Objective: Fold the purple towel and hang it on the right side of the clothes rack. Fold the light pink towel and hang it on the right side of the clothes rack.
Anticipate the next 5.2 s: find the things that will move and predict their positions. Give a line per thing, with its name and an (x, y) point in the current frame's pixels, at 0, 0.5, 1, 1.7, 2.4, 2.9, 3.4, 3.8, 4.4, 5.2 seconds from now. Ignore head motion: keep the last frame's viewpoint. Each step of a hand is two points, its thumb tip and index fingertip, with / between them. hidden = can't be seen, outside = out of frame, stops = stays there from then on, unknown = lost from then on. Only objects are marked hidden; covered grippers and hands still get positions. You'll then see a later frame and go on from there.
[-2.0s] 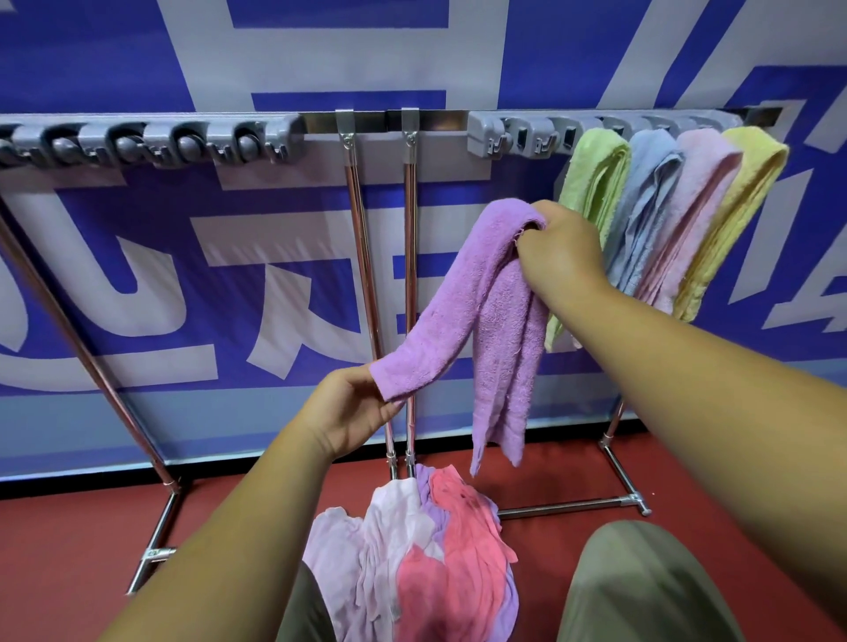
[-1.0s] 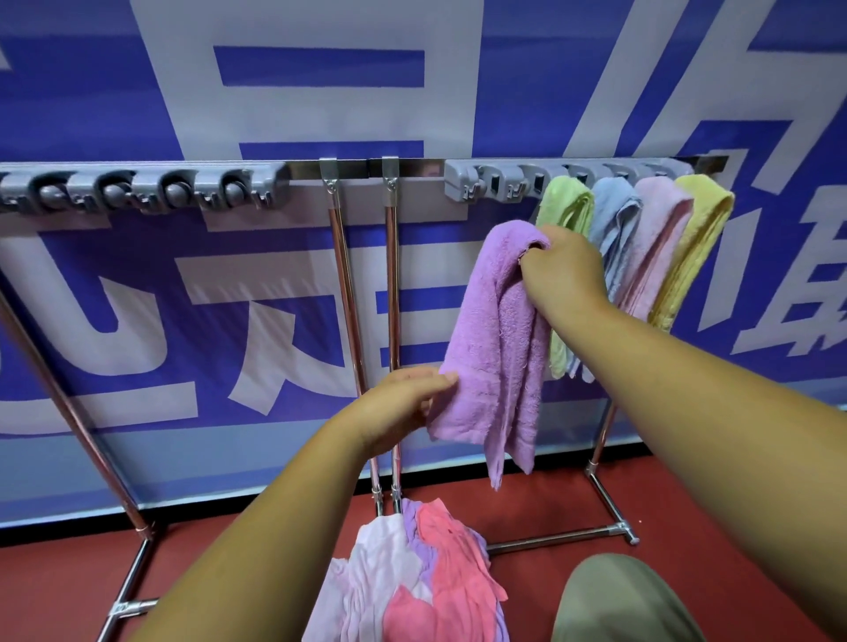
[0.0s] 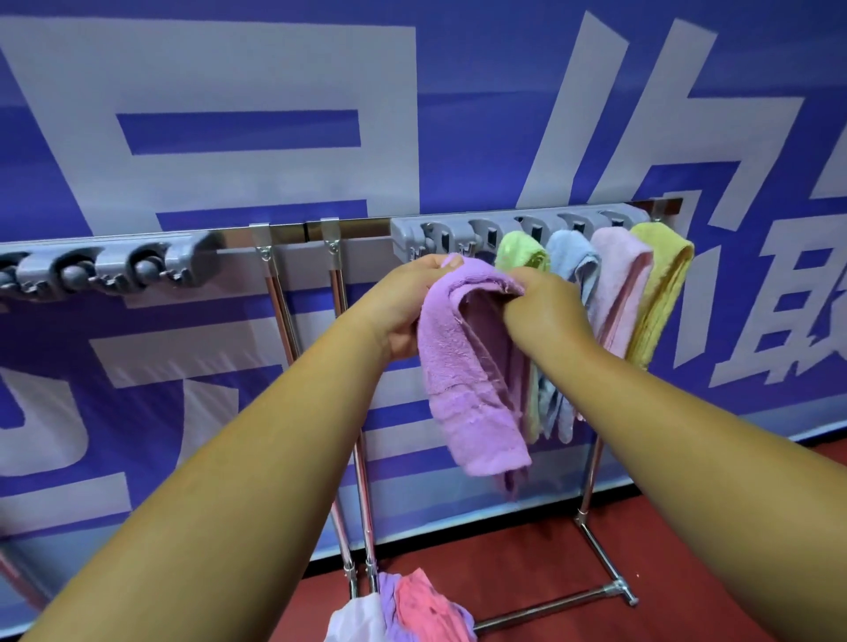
purple towel: (474, 364) (460, 316) (479, 247) (485, 357) (487, 328) (473, 324) (476, 327) (471, 333) (454, 428) (454, 428)
left hand: (460, 266)/(466, 278) (453, 252)/(464, 240) (444, 226)/(468, 227) (482, 288)/(471, 267) (450, 301)/(450, 289) (444, 366)/(448, 351) (445, 360)/(445, 351) (445, 440)/(439, 428) (374, 601)/(376, 609) outside
right hand: (518, 304)/(501, 295) (531, 256)/(517, 265) (523, 245)/(519, 248) (496, 299)/(505, 299) (496, 339)/(501, 349) (481, 363)/(486, 376) (485, 382)/(478, 386) (483, 455)/(482, 453) (416, 567)/(409, 574) outside

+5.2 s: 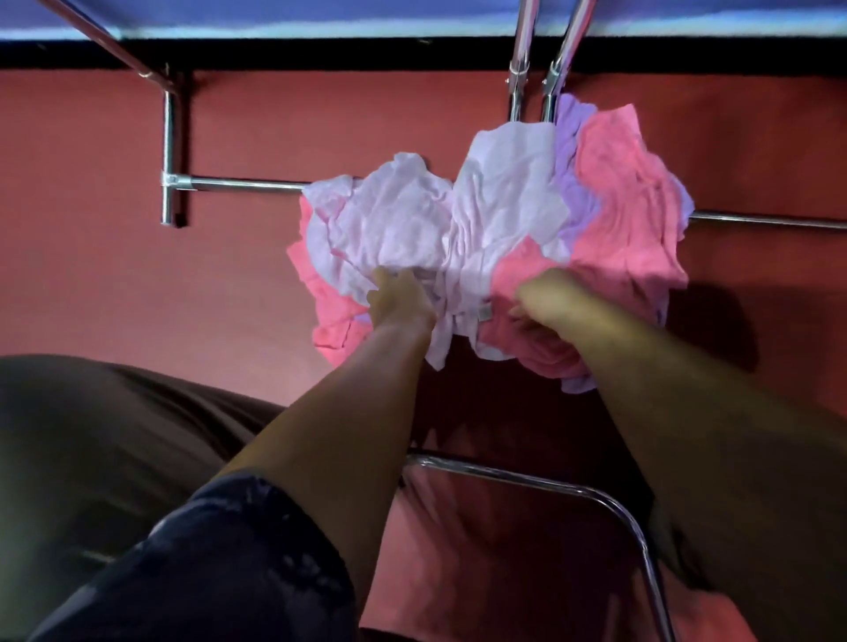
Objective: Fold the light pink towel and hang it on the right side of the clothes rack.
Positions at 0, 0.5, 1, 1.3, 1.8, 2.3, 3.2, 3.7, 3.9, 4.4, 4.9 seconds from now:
light pink towel: (384, 232) (386, 239) (538, 545) hidden hidden hidden hidden hidden hidden hidden hidden
left hand: (415, 305)/(405, 284) (432, 267)/(417, 273) (510, 142)/(517, 139) (594, 235)/(675, 123) (693, 348)/(724, 324) (607, 245)/(635, 306) (704, 301)/(721, 357) unknown
right hand: (522, 300)/(517, 323) (498, 311)/(499, 324) (527, 211)/(513, 223) (633, 151)/(681, 183) (799, 317)/(768, 317) outside (817, 252)/(815, 321) (781, 304)/(729, 304) (846, 298)/(812, 306) outside outside

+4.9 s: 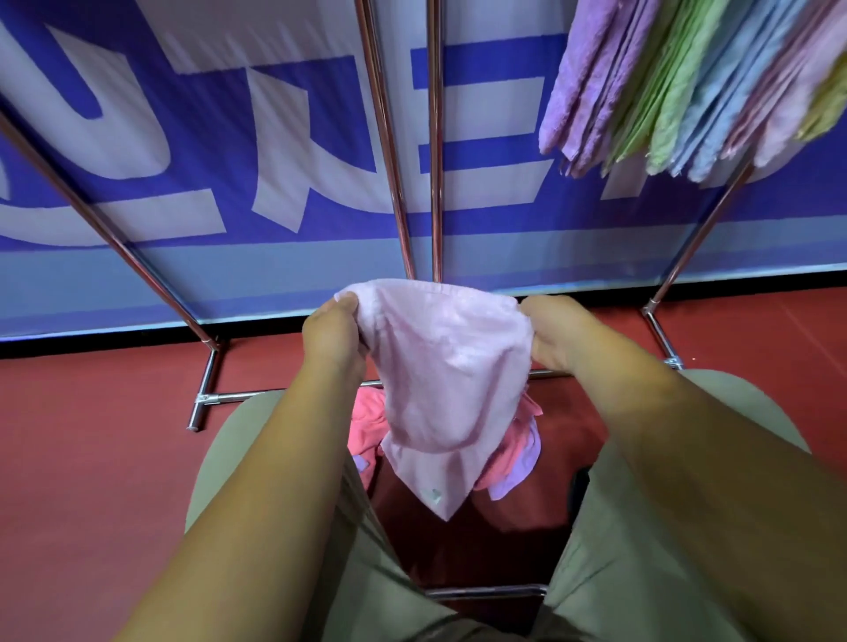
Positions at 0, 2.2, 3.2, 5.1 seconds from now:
light pink towel: (443, 384) (484, 255) (494, 190) (502, 250)
left hand: (358, 303)/(365, 301) outside outside outside
right hand: (518, 331)/(499, 321) outside outside outside

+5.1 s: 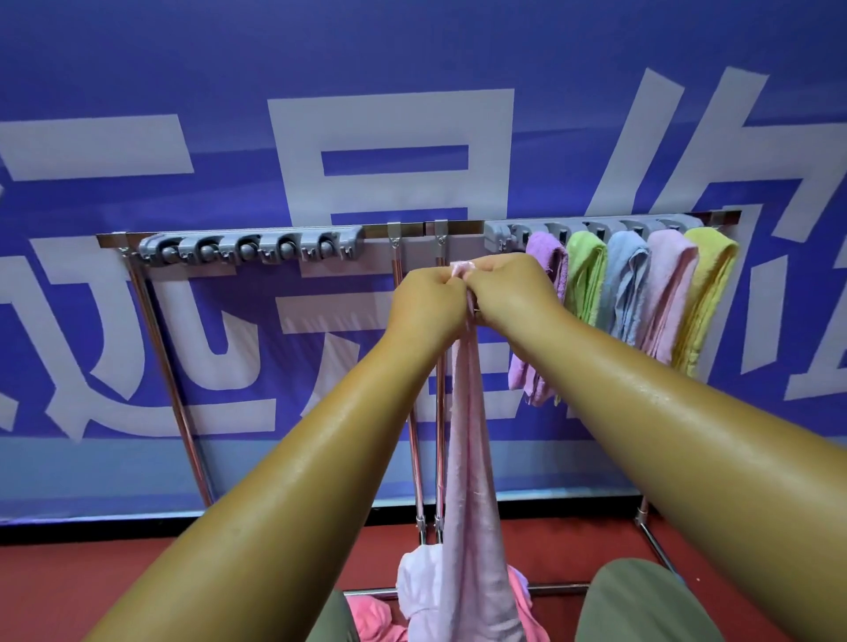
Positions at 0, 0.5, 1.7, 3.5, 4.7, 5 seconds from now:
light pink towel: (470, 457) (467, 428) (463, 424) (497, 338) (478, 253) (493, 219)
left hand: (457, 285)/(478, 293) (470, 278)/(480, 271) (441, 256)/(448, 266) (447, 363)/(453, 364) (434, 253)/(434, 257) (453, 220)/(452, 224)
right hand: (468, 279)/(449, 280) (471, 279)/(460, 274) (501, 281)/(439, 322) (532, 336)/(524, 322) (510, 269)/(510, 283) (531, 227)/(532, 238)

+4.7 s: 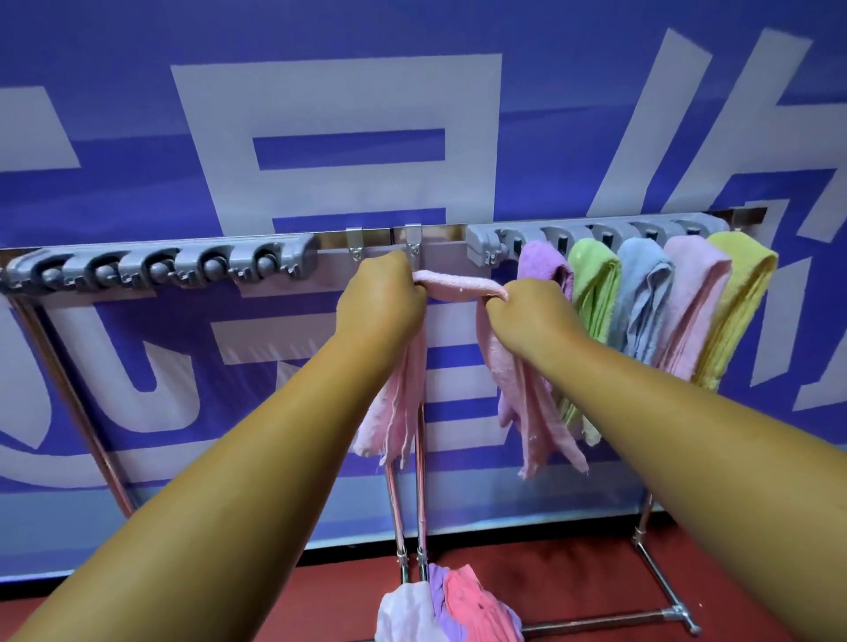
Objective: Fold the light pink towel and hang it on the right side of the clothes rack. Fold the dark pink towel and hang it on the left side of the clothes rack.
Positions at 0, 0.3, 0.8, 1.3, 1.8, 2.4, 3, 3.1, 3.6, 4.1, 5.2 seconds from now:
light pink towel: (461, 286) (479, 217) (480, 229) (486, 303) (496, 306) (500, 338) (460, 505) stops
dark pink towel: (474, 609) (474, 609) (474, 609) (474, 609) (474, 609) (474, 609) (474, 609) (474, 609) (474, 609) (474, 609) outside
left hand: (402, 279)/(402, 285) (427, 233)/(426, 237) (432, 253)/(440, 249) (468, 290)/(468, 296) (486, 361)/(475, 368) (478, 431)/(476, 435) (450, 519)/(446, 523) (431, 550)/(432, 562) outside outside outside/(434, 633)
right hand: (502, 296)/(502, 313) (528, 240)/(529, 253) (534, 259)/(529, 265) (525, 284)/(525, 291) (508, 370)/(512, 379) (521, 449)/(509, 438) (487, 514)/(484, 528) (472, 540)/(469, 554) outside outside outside

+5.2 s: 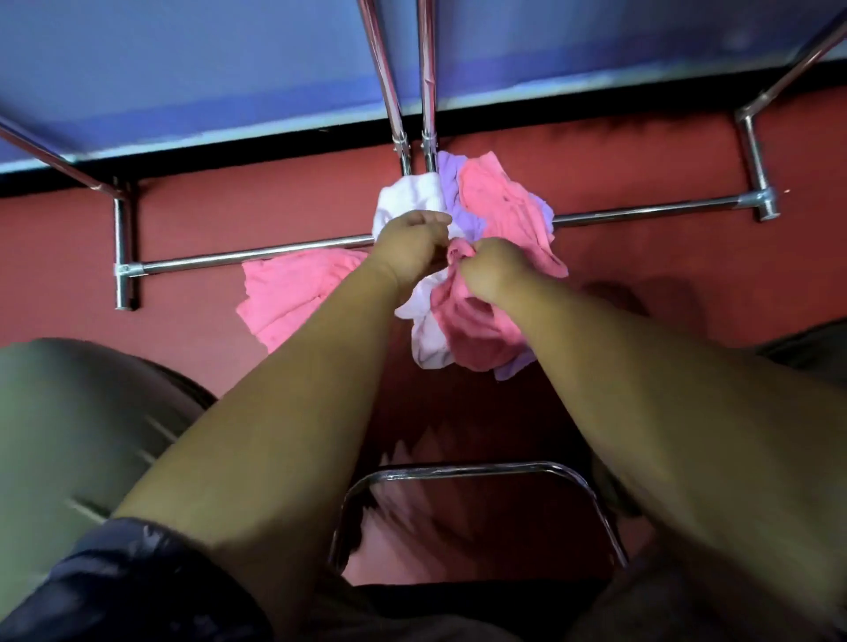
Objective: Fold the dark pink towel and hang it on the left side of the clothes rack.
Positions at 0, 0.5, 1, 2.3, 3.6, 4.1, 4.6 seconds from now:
dark pink towel: (487, 304) (494, 166) (449, 239) (454, 194) (469, 199) (450, 193) (458, 164)
left hand: (438, 251)/(450, 232) (469, 108)/(433, 80) (424, 62)/(405, 155) (188, 151)/(172, 161) (392, 216)/(309, 200) (168, 67)/(223, 57) outside
right hand: (465, 258)/(465, 271) outside/(528, 59) (484, 69)/(495, 102) unknown

